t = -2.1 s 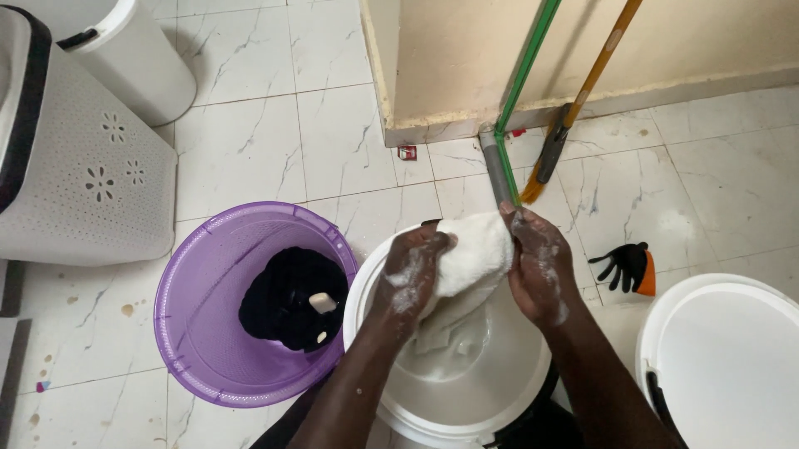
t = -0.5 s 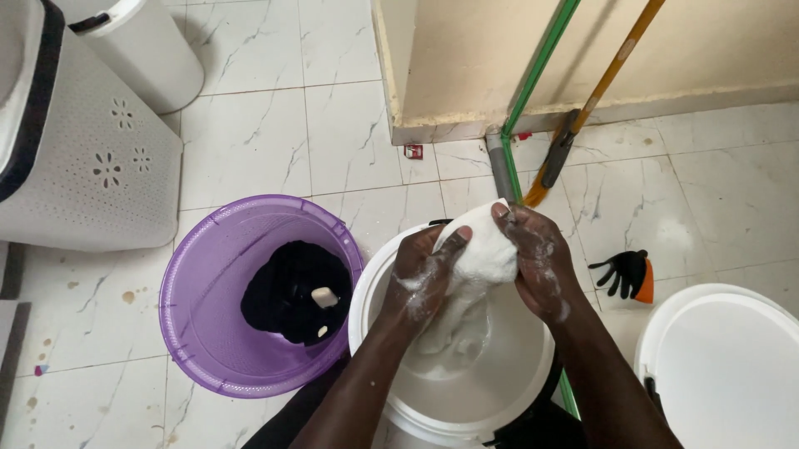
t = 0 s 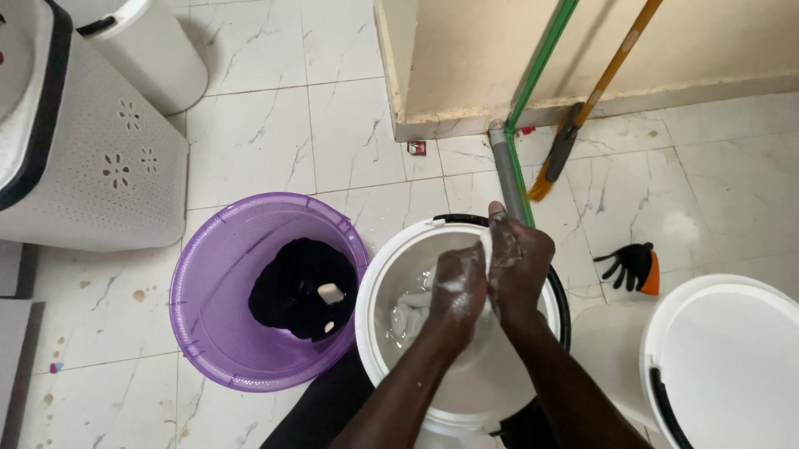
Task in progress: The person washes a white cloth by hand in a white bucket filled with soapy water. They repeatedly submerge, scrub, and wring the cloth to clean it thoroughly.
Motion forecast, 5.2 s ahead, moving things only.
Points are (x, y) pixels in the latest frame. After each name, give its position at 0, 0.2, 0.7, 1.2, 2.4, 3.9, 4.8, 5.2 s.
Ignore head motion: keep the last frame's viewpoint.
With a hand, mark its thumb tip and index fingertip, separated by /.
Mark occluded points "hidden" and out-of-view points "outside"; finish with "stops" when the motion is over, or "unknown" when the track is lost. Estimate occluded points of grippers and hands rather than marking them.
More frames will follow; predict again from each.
white cloth: (486, 274) (462, 312) (466, 262) (458, 254) (455, 249) (474, 246) (459, 241) (475, 242)
left hand: (455, 229)/(478, 244) (469, 233)/(486, 255) (456, 209)/(453, 232) (454, 197)/(457, 216) (434, 200)/(435, 200) (458, 218)/(461, 238) (443, 193)/(450, 199) (445, 201)/(451, 204)
right hand: (480, 220)/(475, 255) (462, 232)/(456, 274) (478, 188)/(473, 232) (470, 202)/(469, 218) (470, 204)/(462, 198) (486, 194)/(474, 185) (500, 218)/(486, 208) (505, 201)/(490, 195)

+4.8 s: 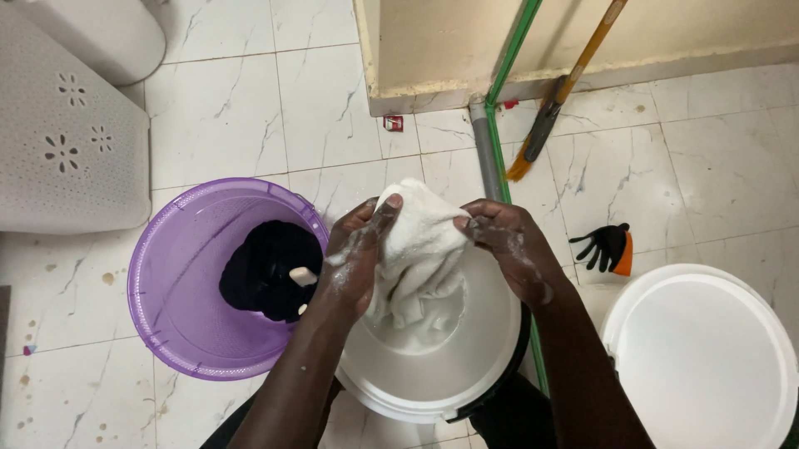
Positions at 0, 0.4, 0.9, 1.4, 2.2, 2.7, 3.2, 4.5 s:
white cloth: (421, 247) (439, 246) (441, 243) (442, 243) (444, 242) (448, 243) stops
left hand: (402, 199)/(412, 202) (407, 206)/(416, 206) (416, 199)/(432, 199) (420, 202)/(433, 202) (429, 206)/(443, 207) (430, 208)/(443, 207) (435, 211)/(447, 209) (437, 215)/(442, 206)
right hand: (463, 223)/(451, 212) (469, 205)/(457, 196) (474, 197)/(460, 186) (482, 209)/(464, 194) (471, 194)/(444, 190) (477, 193)/(451, 187) (484, 200)/(460, 191) (477, 190)/(457, 186)

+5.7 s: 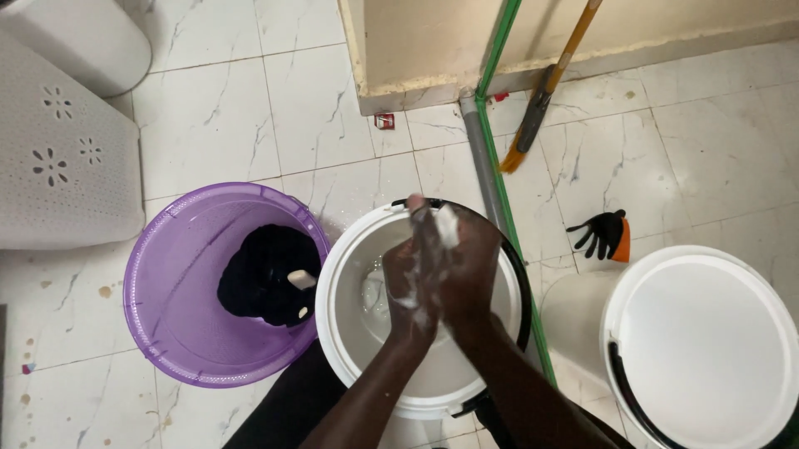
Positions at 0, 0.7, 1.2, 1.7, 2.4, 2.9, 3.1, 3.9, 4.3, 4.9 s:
white cloth: (446, 231) (443, 280) (428, 297) (433, 267) (450, 258) (426, 262) (424, 265) (432, 261) (434, 240) (425, 241)
left hand: (426, 235)/(450, 252) (441, 243)/(455, 262) (449, 234)/(456, 253) (444, 218)/(452, 238) (450, 241)/(457, 250) (433, 219)/(453, 243) (429, 220)/(453, 249) (432, 213)/(439, 249) (413, 194)/(419, 239) (407, 192)/(412, 234)
right hand: (418, 193)/(436, 249) (431, 209)/(442, 248) (413, 216)/(427, 264) (435, 173)/(439, 226) (497, 170)/(479, 192) (393, 223)/(395, 255) (418, 218)/(415, 247) (442, 179)/(440, 229) (461, 172)/(467, 217) (445, 188)/(454, 202)

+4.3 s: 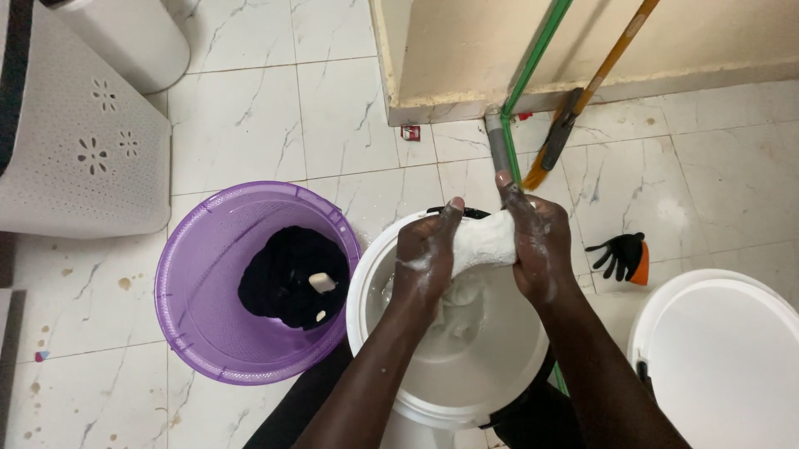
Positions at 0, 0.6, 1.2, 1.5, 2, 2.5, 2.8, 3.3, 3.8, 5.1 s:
white cloth: (477, 249) (470, 249) (479, 250) (476, 250) (465, 241) (480, 253) (481, 252) (475, 247) (477, 246) (444, 315)
left hand: (458, 203)/(462, 248) (457, 200)/(460, 241) (491, 234)/(487, 230) (475, 238)/(479, 232) (443, 215)/(448, 211) (501, 223)/(493, 246) (487, 216)/(491, 237) (464, 193)/(479, 202) (458, 204)/(474, 210) (430, 275)/(425, 280)
right hand: (507, 184)/(510, 229) (491, 199)/(498, 213) (503, 194)/(508, 205) (506, 198)/(509, 208) (501, 197)/(490, 205) (506, 203)/(490, 204) (504, 204)/(484, 204) (505, 213)/(491, 202) (515, 208)/(500, 198) (455, 273)/(452, 273)

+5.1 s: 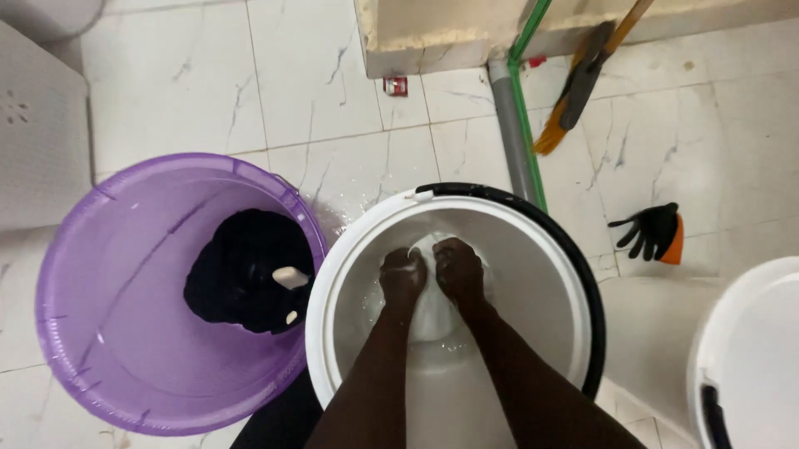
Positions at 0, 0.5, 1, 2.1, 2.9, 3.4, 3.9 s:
white cloth: (431, 289) (445, 293) (447, 270) (479, 276) (457, 266) (427, 265) (449, 261)
left hand: (415, 251)/(411, 256) (430, 246)/(419, 255) (429, 238)/(433, 241) (477, 254)/(470, 275) (427, 226)/(445, 246) (401, 211)/(416, 221) (405, 211)/(416, 217)
right hand: (440, 247)/(437, 246) (438, 252)/(453, 230) (452, 252)/(451, 251) (493, 211)/(488, 219) (493, 204)/(484, 208) (463, 238)/(447, 241) (489, 216)/(471, 224)

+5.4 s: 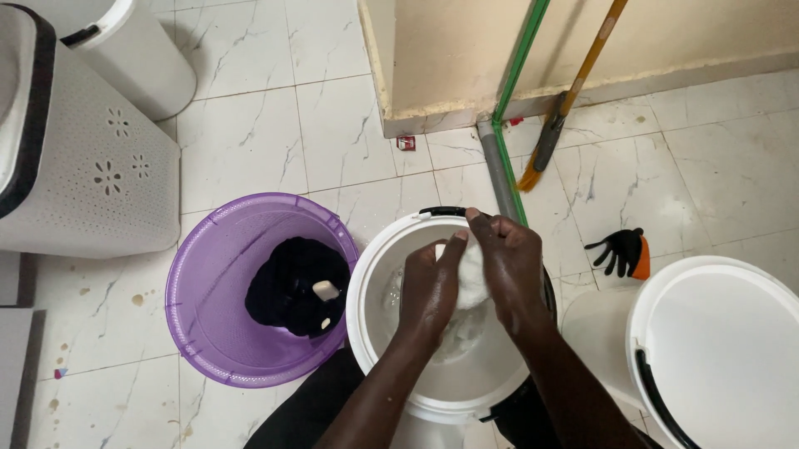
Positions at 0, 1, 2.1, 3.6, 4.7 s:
white cloth: (469, 281) (461, 310) (465, 286) (456, 297) (394, 311)
left hand: (460, 236)/(473, 258) (462, 253)/(474, 272) (463, 233)/(468, 262) (446, 241)/(463, 263) (441, 245)/(464, 267)
right hand: (461, 239)/(466, 271) (467, 210)/(470, 268) (475, 207)/(469, 239) (426, 233)/(453, 263) (428, 253)/(430, 308)

